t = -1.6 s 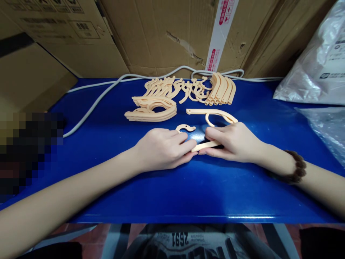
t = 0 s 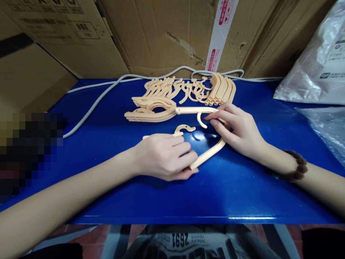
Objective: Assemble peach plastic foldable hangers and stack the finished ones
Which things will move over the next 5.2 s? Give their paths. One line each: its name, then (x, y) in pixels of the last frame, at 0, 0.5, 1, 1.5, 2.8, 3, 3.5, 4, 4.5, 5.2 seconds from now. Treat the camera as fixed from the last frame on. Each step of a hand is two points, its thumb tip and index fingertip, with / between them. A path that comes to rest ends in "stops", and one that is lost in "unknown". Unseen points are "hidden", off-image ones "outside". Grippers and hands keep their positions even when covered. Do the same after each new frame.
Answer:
peach foldable hanger body: (217, 129) (216, 137) (215, 136) (214, 138) (214, 139) (214, 139) (214, 139) (214, 137) (210, 139) (210, 138)
small peach hanger hook piece: hidden (162, 135) (171, 130) (173, 129) (173, 129) (173, 129) (174, 128) (188, 131) (196, 132) (200, 141)
left hand: (197, 166)/(187, 157) (197, 158)/(195, 155) (196, 155)/(196, 153) (199, 158)/(193, 153) (201, 159)/(192, 154) (200, 158)/(192, 154) (200, 156)/(192, 152) (206, 160)/(191, 137) (192, 142)/(194, 142) (193, 147)/(201, 146)
right hand: (213, 122)/(206, 120) (209, 123)/(204, 120) (208, 126)/(203, 122) (207, 127)/(203, 124) (207, 128)/(201, 126) (206, 128)/(200, 126) (207, 128)/(201, 126) (210, 127)/(202, 125) stops

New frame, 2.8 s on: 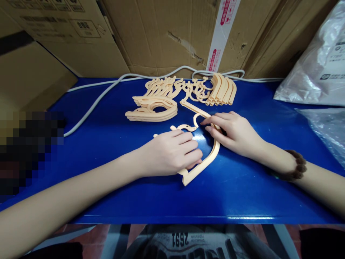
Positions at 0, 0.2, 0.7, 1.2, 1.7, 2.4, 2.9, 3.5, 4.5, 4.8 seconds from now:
peach foldable hanger body: (215, 139) (215, 139) (215, 139) (215, 137) (211, 139) (210, 138) (209, 138) (210, 132) (202, 140) (202, 143)
small peach hanger hook piece: (174, 129) (174, 129) (175, 128) (189, 131) (197, 132) (201, 140) (201, 143) (201, 138) hidden hidden
left hand: (202, 158)/(192, 154) (201, 158)/(193, 153) (201, 156)/(193, 152) (207, 160)/(193, 137) (194, 142)/(195, 142) (194, 147)/(202, 146) (195, 154)/(200, 151) (195, 151)/(197, 144) (195, 150)/(200, 148) (196, 149)/(198, 149)
right hand: (208, 128)/(201, 126) (207, 128)/(201, 126) (207, 128)/(202, 126) (211, 127)/(203, 125) (212, 130)/(202, 128) (211, 129)/(203, 127) (210, 131)/(203, 131) (210, 126)/(204, 124) (206, 145)/(211, 146) (206, 149)/(212, 151)

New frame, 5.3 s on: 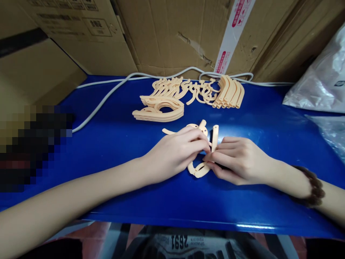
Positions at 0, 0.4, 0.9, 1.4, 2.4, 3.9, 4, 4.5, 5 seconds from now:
peach foldable hanger body: (205, 153) (206, 166) (209, 177) (209, 177) (222, 183) (192, 143) stops
small peach hanger hook piece: hidden hidden hidden hidden (230, 177) (199, 134) stops
small peach hanger hook piece: (189, 127) (189, 127) (189, 127) (189, 127) (189, 127) hidden (233, 142) (233, 139) (232, 139)
left hand: (199, 149)/(206, 154) (198, 157)/(214, 167) (218, 180)/(217, 183) (216, 178)/(218, 182) (222, 202)/(216, 203) (156, 105)/(169, 94) (166, 113)/(171, 98) (172, 117)/(174, 99) (167, 117)/(173, 97)
right hand: (209, 162)/(210, 165) (212, 122)/(199, 117) (188, 125)/(176, 117) (189, 102)/(179, 86) (196, 96)/(195, 98) unknown

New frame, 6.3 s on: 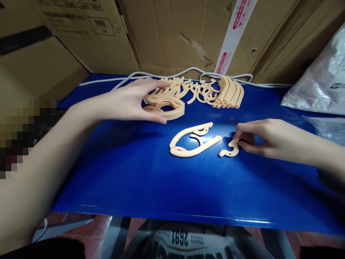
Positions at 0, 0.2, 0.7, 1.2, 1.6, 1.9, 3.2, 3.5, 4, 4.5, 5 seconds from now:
peach foldable hanger body: (192, 141) (193, 142) (196, 138) (189, 139) (188, 138) (189, 138) (196, 138) (197, 138) (198, 140) stops
small peach hanger hook piece: (199, 132) (200, 133) (203, 129) (199, 129) (195, 126) (197, 128) hidden hidden (205, 131) stops
small peach hanger hook piece: (234, 144) (235, 141) (239, 127) (230, 139) (234, 146) (230, 142) (227, 128) (224, 135) (225, 139) (222, 132) (222, 137)
left hand: (167, 123)/(171, 85) (199, 145)/(207, 120) (202, 143)/(208, 133) (191, 130)/(196, 133) (187, 129)/(190, 129) (193, 133)/(194, 130) (202, 156)/(212, 149) (204, 153)/(214, 140) (202, 151)/(206, 146) stops
right hand: (240, 145)/(238, 144) (240, 142)/(246, 142) (239, 129)/(238, 126) (229, 143)/(227, 141) (233, 153)/(230, 152) (234, 147)/(229, 146) (231, 132)/(226, 129) (227, 135)/(226, 133) (224, 140)/(229, 138) (222, 137)/(218, 135) (224, 139)/(228, 146)

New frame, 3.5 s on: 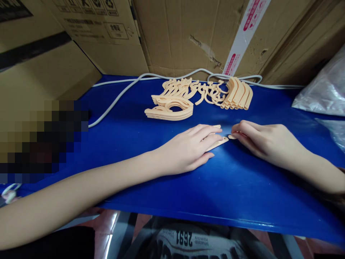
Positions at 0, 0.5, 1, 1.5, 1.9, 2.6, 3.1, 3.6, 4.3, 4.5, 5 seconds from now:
small peach hanger hook piece: (233, 137) (234, 140) (231, 134) (231, 139) (234, 138) (238, 139) (238, 140) (236, 142) (234, 144) stops
left hand: (213, 154)/(223, 141) (211, 152)/(214, 147) (212, 152)/(213, 149) (213, 151)/(214, 150) (214, 150)/(213, 150) (214, 150)/(212, 150) (214, 150)/(213, 150) (214, 150)/(214, 148) (213, 152)/(215, 151) (214, 152)/(214, 152) (213, 152)/(216, 148)
right hand: (236, 137)/(234, 135) (234, 141)/(238, 140) (231, 139)/(226, 137) (233, 141)/(236, 148) (233, 141)/(240, 150) (228, 145)/(235, 150) (228, 144)/(235, 150) (228, 146)/(233, 152) (229, 149)/(235, 147) (228, 149)/(235, 146) (226, 149)/(233, 147)

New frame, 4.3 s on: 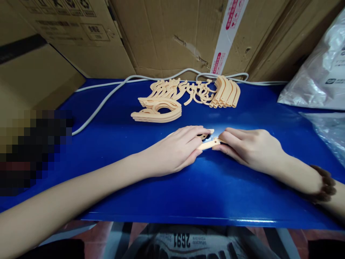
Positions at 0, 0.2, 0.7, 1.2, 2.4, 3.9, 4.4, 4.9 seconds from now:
left hand: (202, 151)/(204, 150) (202, 152)/(204, 151) (201, 151)/(206, 147) (201, 152)/(202, 150) (200, 150)/(205, 143) (200, 149)/(208, 143) (201, 150)/(206, 146) (200, 150)/(207, 146)

